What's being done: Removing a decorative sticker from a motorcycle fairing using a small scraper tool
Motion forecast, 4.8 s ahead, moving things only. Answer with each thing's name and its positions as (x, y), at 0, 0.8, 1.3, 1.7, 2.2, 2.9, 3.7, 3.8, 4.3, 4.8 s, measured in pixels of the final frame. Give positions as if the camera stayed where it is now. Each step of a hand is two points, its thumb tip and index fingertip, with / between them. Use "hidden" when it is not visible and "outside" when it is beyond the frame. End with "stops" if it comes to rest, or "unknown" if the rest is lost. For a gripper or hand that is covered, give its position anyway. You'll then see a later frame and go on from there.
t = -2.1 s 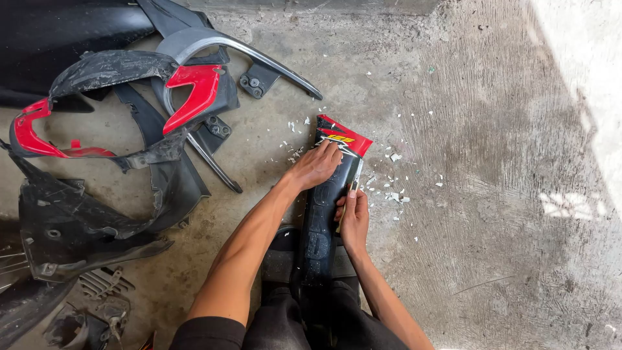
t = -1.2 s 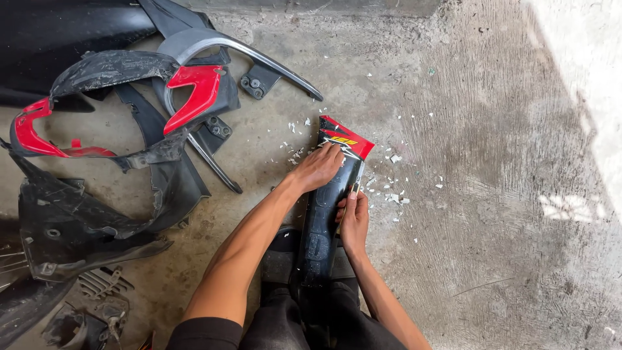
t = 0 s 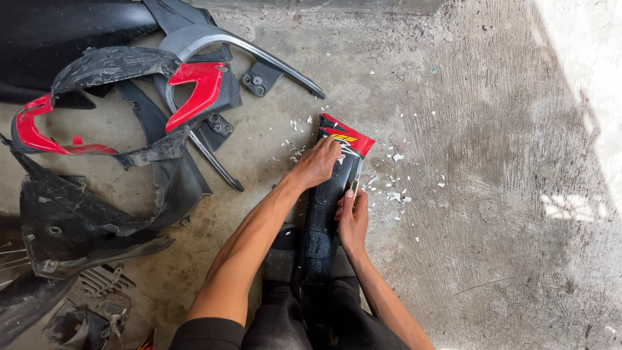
small yellow utility knife: (355, 188) (354, 189) (354, 189) (355, 188) (367, 184) (370, 181) (366, 176) (366, 176) (366, 173) (374, 181)
left hand: (340, 154)/(333, 155) (345, 156)/(336, 156) (342, 150)/(334, 155) (324, 139)/(321, 137) (344, 166)/(327, 137) (353, 171)/(339, 139) (353, 169)/(340, 140) (354, 169)/(340, 139) (354, 167)/(340, 139) (342, 171)/(345, 160)
right hand: (351, 192)/(348, 189) (349, 193)/(348, 189) (346, 193)/(348, 189) (355, 193)/(350, 192) (361, 186)/(361, 177) (365, 180)/(362, 175) (365, 177)/(362, 172) (365, 177)/(363, 171) (365, 175)/(362, 169) (381, 185)/(369, 187)

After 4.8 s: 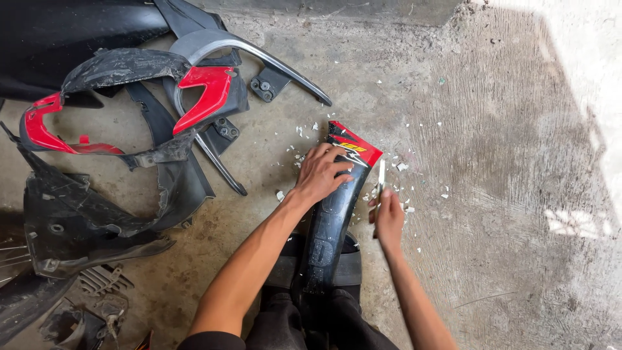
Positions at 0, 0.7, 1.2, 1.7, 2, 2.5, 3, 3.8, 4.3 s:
small yellow utility knife: (380, 189) (355, 203) stops
left hand: (348, 177)/(351, 167) (349, 165)/(345, 166) (351, 165)/(344, 164) (353, 162)/(346, 162) (353, 175)/(347, 168) (353, 163)/(346, 163) (354, 177)/(350, 165) (359, 176)/(351, 173) (358, 166)/(352, 162)
right hand: (388, 193)/(375, 194) (357, 213)/(352, 205) stops

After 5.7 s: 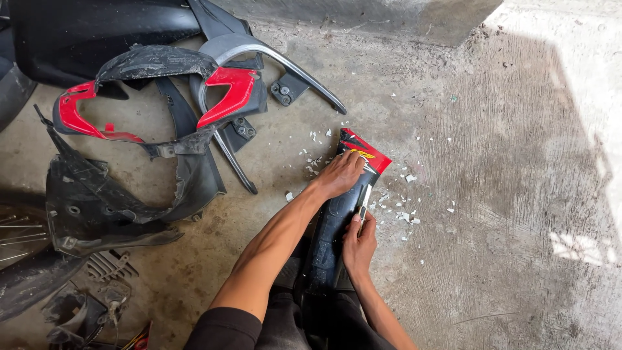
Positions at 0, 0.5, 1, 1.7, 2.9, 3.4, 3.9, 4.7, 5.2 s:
small yellow utility knife: (363, 211) (360, 213) (362, 213) (361, 214) (355, 215) (378, 194) (376, 191) (372, 196) (377, 195)
left hand: (363, 169)/(356, 167) (358, 167)/(353, 167) (370, 176)/(360, 168) (365, 172)/(362, 165) (340, 139)/(337, 144) (315, 162)/(306, 147) (365, 178)/(339, 150) (367, 176)/(347, 159) (370, 185)/(350, 143)
right hand: (357, 216)/(359, 212) (346, 217)/(359, 212) (349, 217)/(359, 213) (350, 217)/(359, 214) (334, 220)/(356, 211) (375, 195)/(378, 187) (373, 193)/(372, 187) (366, 194)/(367, 190) (371, 196)/(371, 188)

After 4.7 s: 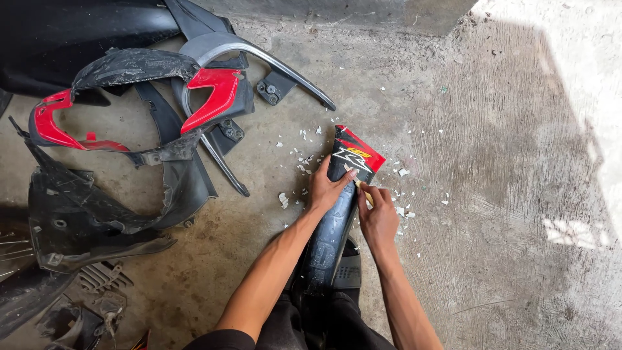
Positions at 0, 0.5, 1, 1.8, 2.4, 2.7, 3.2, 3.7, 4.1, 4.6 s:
small yellow utility knife: (365, 192) (371, 192) (372, 186) (368, 187) (373, 192) (373, 190) (375, 191) stops
left hand: (360, 173)/(339, 156) (363, 182)/(341, 139) (361, 178)/(342, 144) (361, 173)/(338, 151) (367, 178)/(337, 145) (368, 175)/(339, 148) (368, 182)/(341, 150) (369, 188)/(334, 149) (367, 186)/(336, 159) (366, 184)/(335, 161)
right hand: (360, 191)/(361, 187) (364, 193)/(364, 184) (366, 186)/(365, 182) (360, 184)/(363, 182) (364, 190)/(365, 184) (366, 190)/(367, 184) (375, 193)/(374, 187) (371, 197)/(368, 190) stops

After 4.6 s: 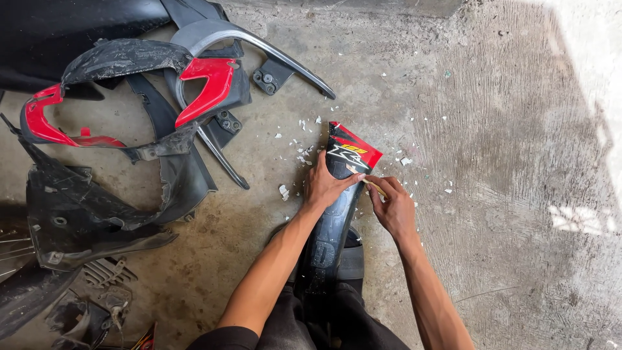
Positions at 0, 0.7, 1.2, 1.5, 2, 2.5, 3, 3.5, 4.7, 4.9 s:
long black fairing panel with red sticker: (337, 207) (337, 208) (336, 207) (336, 208) (336, 209) (336, 209) (337, 208) (334, 209) (321, 210) (321, 210)
small yellow utility knife: (374, 187) (374, 189) (371, 192) (369, 194) (366, 194) (367, 196) (369, 198) (380, 187) (376, 193) (369, 198)
left hand: (362, 177)/(330, 153) (365, 176)/(350, 143) (364, 175)/(349, 143) (364, 176)/(349, 144) (365, 176)/(349, 144) (365, 175)/(350, 144) (367, 179)/(349, 145) (363, 193)/(330, 139) (336, 223)/(333, 191) (336, 227)/(332, 193)
right hand: (370, 186)/(365, 180) (368, 187)/(365, 180) (365, 189)/(363, 181) (362, 188)/(361, 181) (360, 189)/(361, 183) (360, 190)/(361, 183) (362, 191)/(362, 187) (374, 185)/(381, 179) (361, 198)/(365, 195) (356, 203)/(358, 202)

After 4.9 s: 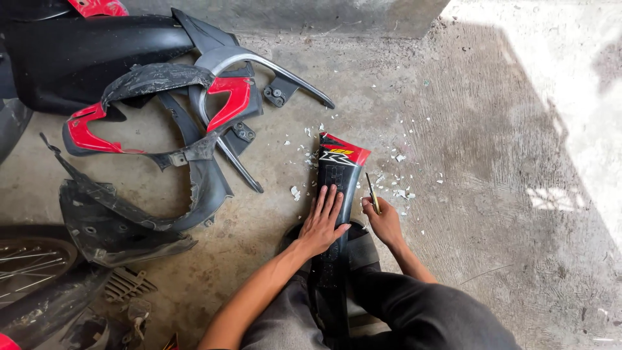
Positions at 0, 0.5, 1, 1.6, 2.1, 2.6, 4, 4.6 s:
long black fairing panel with red sticker: (333, 210) (337, 208) (339, 210) (345, 206) (348, 206) (347, 208) stops
small yellow utility knife: (373, 197) (370, 199) (389, 177) (379, 178) (374, 181) (367, 181) (350, 171) (351, 170)
left hand: (348, 225)/(342, 193) (349, 229)/(346, 196) (358, 190)/(342, 164) (349, 177)/(318, 156) (358, 188)/(333, 169) (360, 167)/(340, 156) (349, 168)/(349, 167) (348, 166)/(344, 161)
right hand: (363, 203)/(364, 203) (361, 199)/(358, 206) (390, 179)/(379, 184) (379, 178)/(381, 176) (374, 184)/(374, 181) (361, 182)/(361, 175) (353, 177)/(352, 174) (352, 177)/(353, 174)

